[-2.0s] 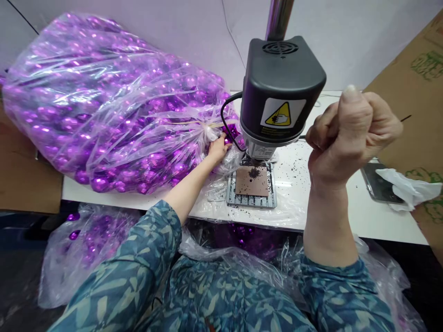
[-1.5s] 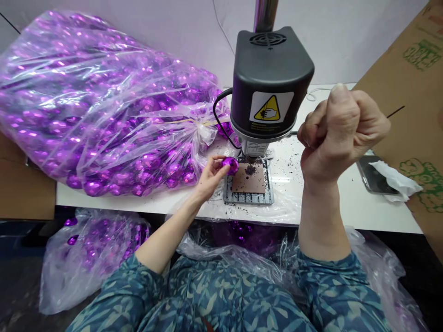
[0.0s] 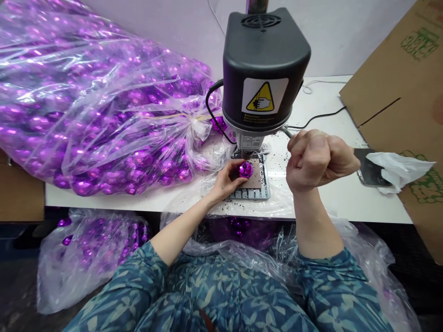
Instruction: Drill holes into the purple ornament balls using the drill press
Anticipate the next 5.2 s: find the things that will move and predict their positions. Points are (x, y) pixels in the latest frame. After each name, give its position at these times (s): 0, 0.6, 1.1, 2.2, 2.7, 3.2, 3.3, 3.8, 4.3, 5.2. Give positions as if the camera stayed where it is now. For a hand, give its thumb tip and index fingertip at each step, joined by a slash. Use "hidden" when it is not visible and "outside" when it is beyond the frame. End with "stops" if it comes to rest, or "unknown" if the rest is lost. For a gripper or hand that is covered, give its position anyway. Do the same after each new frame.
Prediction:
purple ornament ball: (245, 170) (246, 169) (243, 216) hidden hidden hidden hidden hidden hidden hidden
purple ornament ball: hidden hidden hidden (216, 139) (229, 168) (240, 166) (242, 168) (246, 170) (246, 170) (239, 177)
drill press metal lever: (288, 133) (285, 138) (293, 119) (291, 118) (291, 123) (291, 123) (291, 123) (290, 125) (286, 133) (290, 125)
left hand: (249, 179)/(243, 163) (249, 179)/(243, 163) (246, 227)/(251, 212) (222, 141)/(221, 134) (232, 166)/(229, 158) (244, 172)/(239, 159) (245, 174)/(241, 160) (249, 178)/(246, 163) (249, 178)/(245, 163) (247, 183)/(240, 169)
right hand: (310, 137)/(311, 165) (293, 159)/(300, 178) (340, 14)/(330, 98) (338, 52)/(322, 113) (340, 56)/(320, 116) (338, 62)/(321, 115) (341, 62)/(319, 115) (342, 71)/(316, 127) (313, 134)/(316, 162) (332, 61)/(319, 123)

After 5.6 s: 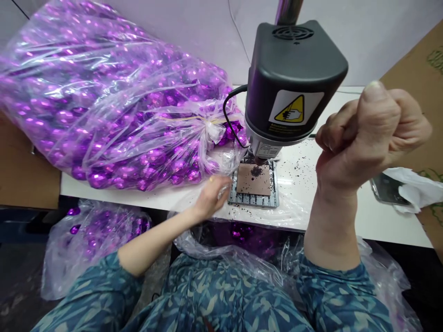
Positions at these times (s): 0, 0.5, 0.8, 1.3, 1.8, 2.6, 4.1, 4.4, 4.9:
purple ornament ball: hidden (228, 135) (228, 160) (248, 171) (255, 176) (255, 176) hidden hidden hidden
purple ornament ball: hidden hidden hidden hidden hidden hidden (229, 137) (232, 163) (250, 172)
drill press metal lever: (314, 136) (315, 137) (315, 137) (314, 139) (314, 139) (307, 148) (315, 134) (316, 135) (314, 137)
left hand: (230, 189)/(235, 185) (232, 143)/(233, 133) (222, 152)/(226, 149) (252, 178)/(246, 162) (257, 186)/(254, 168) (259, 186)/(253, 169) (231, 147)/(233, 138) (227, 157)/(229, 154) (252, 177)/(247, 164)
right hand: (380, 83)/(345, 141) (374, 100)/(339, 148) (374, 98)/(343, 149) (375, 102)/(342, 150) (373, 105)/(342, 152) (326, 164)/(326, 185) (377, 79)/(347, 138) (382, 81)/(348, 136) (379, 85)/(346, 137)

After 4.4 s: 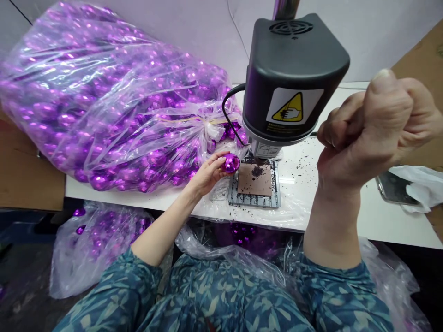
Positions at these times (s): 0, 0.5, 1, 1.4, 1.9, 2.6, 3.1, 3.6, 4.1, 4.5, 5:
purple ornament ball: (231, 163) (250, 172) (256, 176) (255, 175) (256, 176) (245, 234) hidden hidden hidden hidden hidden
purple ornament ball: hidden hidden hidden hidden hidden hidden hidden (230, 160) (251, 173) (255, 176) (255, 176)
drill press metal lever: (315, 134) (313, 136) (313, 137) (308, 143) (306, 146) (315, 134) (314, 134) (315, 135) (315, 137) (314, 137) (309, 142)
left hand: (226, 157)/(229, 154) (252, 177)/(247, 164) (259, 186)/(254, 168) (259, 186)/(254, 168) (260, 186)/(253, 169) (247, 248)/(253, 234) unknown
right hand: (384, 74)/(349, 134) (382, 78)/(347, 135) (373, 95)/(342, 147) (345, 142)/(337, 173) (322, 168)/(325, 187) (379, 65)/(350, 131) (382, 74)/(349, 137) (390, 83)/(346, 141) (385, 86)/(347, 144) (384, 90)/(348, 146) (348, 144)/(341, 176)

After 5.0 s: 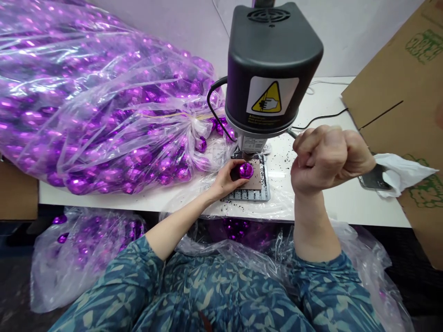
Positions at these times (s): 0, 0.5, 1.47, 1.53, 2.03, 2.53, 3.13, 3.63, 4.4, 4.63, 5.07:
purple ornament ball: hidden hidden hidden hidden (220, 127) (220, 157) (237, 167) (245, 170) stops
left hand: (249, 180)/(244, 163) (249, 180)/(243, 163) (216, 144)/(224, 137) (219, 138)/(227, 130) (222, 139)/(226, 129) (212, 151)/(216, 148) (240, 171)/(235, 157) (247, 179)/(243, 162) stops
right hand: (326, 134)/(323, 165) (303, 158)/(306, 179) (358, 67)/(329, 128) (355, 69)/(332, 131) (353, 77)/(329, 134) (355, 82)/(332, 136) (348, 92)/(325, 141) (353, 88)/(328, 141) (312, 149)/(313, 173) (306, 156)/(309, 179) (306, 153)/(307, 176)

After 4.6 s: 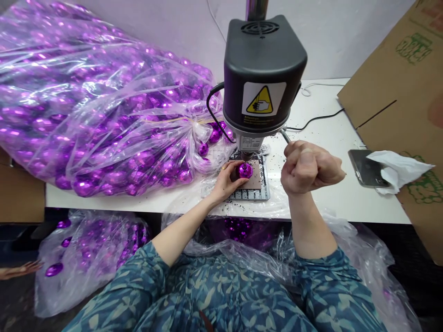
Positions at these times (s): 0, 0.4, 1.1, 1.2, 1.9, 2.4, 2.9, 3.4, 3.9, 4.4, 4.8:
purple ornament ball: (215, 136) (215, 136) (215, 136) (215, 138) (215, 155) (232, 165) (238, 165) (243, 169) stops
drill press metal lever: (285, 136) (286, 139) (287, 125) (288, 126) (288, 127) (287, 128) (288, 129) (288, 129) (288, 128) (285, 135) (284, 139)
left hand: (248, 179)/(244, 163) (249, 178)/(244, 163) (217, 165)/(222, 161) (218, 147)/(223, 143) (212, 153)/(214, 145) (236, 167)/(230, 157) (241, 173)/(233, 159) (247, 178)/(240, 163) stops
right hand: (299, 153)/(303, 175) (299, 149)/(301, 172) (334, 75)/(317, 129) (334, 76)/(319, 130) (337, 82)/(321, 134) (330, 93)/(318, 139) (328, 93)/(319, 140) (328, 94)/(320, 140) (326, 98)/(319, 142) (310, 142)/(310, 167) (295, 157)/(299, 176)

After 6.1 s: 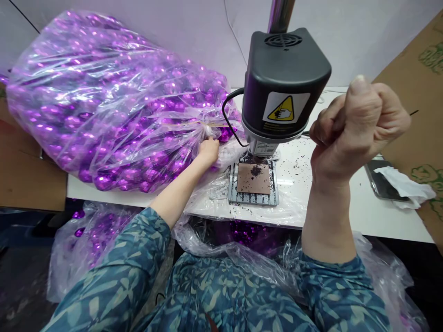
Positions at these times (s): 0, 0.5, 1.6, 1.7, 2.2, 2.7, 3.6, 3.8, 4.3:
purple ornament ball: (229, 160) (236, 166) (248, 175) (250, 174) (257, 176) (256, 175) (247, 184) (250, 222) hidden
drill press metal lever: (307, 133) (306, 135) (306, 137) (307, 138) (306, 138) (301, 143) (307, 135) stops
left hand: (218, 151)/(220, 148) (229, 157)/(233, 155) (252, 182)/(244, 168) (253, 183)/(247, 168) (259, 183)/(255, 169) (259, 184)/(255, 169) (255, 194)/(247, 182) (254, 227)/(253, 207) (213, 161)/(218, 158)
right hand: (358, 81)/(335, 132) (359, 86)/(336, 134) (362, 95)/(333, 138) (362, 95)/(336, 139) (359, 99)/(337, 144) (333, 146)/(330, 173) (357, 75)/(333, 127) (354, 82)/(330, 132) (359, 82)/(331, 130)

